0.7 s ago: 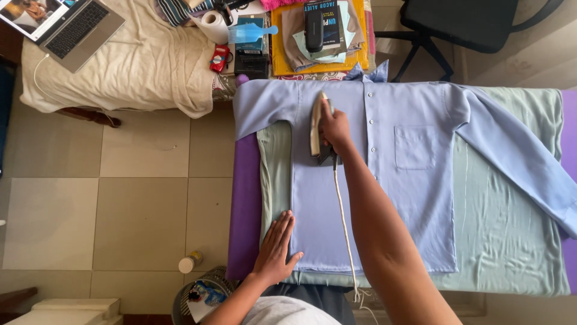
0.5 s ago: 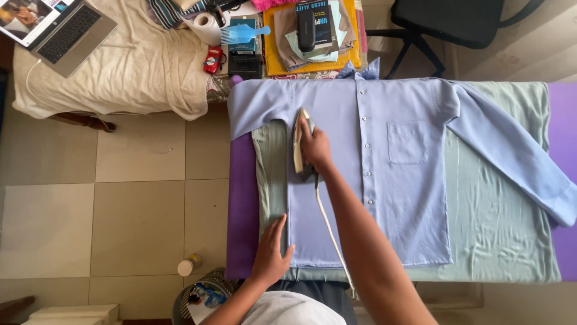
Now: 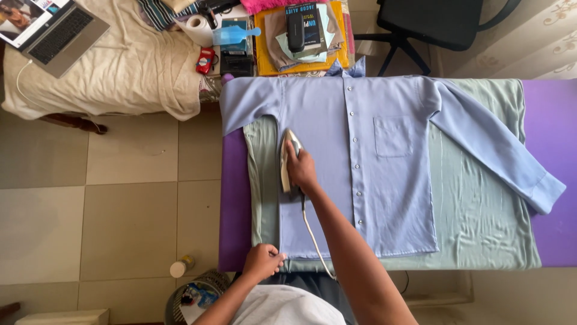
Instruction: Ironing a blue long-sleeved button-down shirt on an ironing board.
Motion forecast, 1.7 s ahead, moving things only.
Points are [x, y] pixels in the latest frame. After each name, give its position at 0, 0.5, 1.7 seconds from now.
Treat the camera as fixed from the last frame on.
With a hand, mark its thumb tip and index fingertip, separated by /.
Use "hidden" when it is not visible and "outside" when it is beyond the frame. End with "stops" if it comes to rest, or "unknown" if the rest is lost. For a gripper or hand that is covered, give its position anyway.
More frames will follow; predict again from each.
corded clothes iron: [291, 164] [293, 218] [317, 193]
right hand: [286, 145]/[290, 166] [288, 203]/[291, 218] [319, 173]/[316, 189]

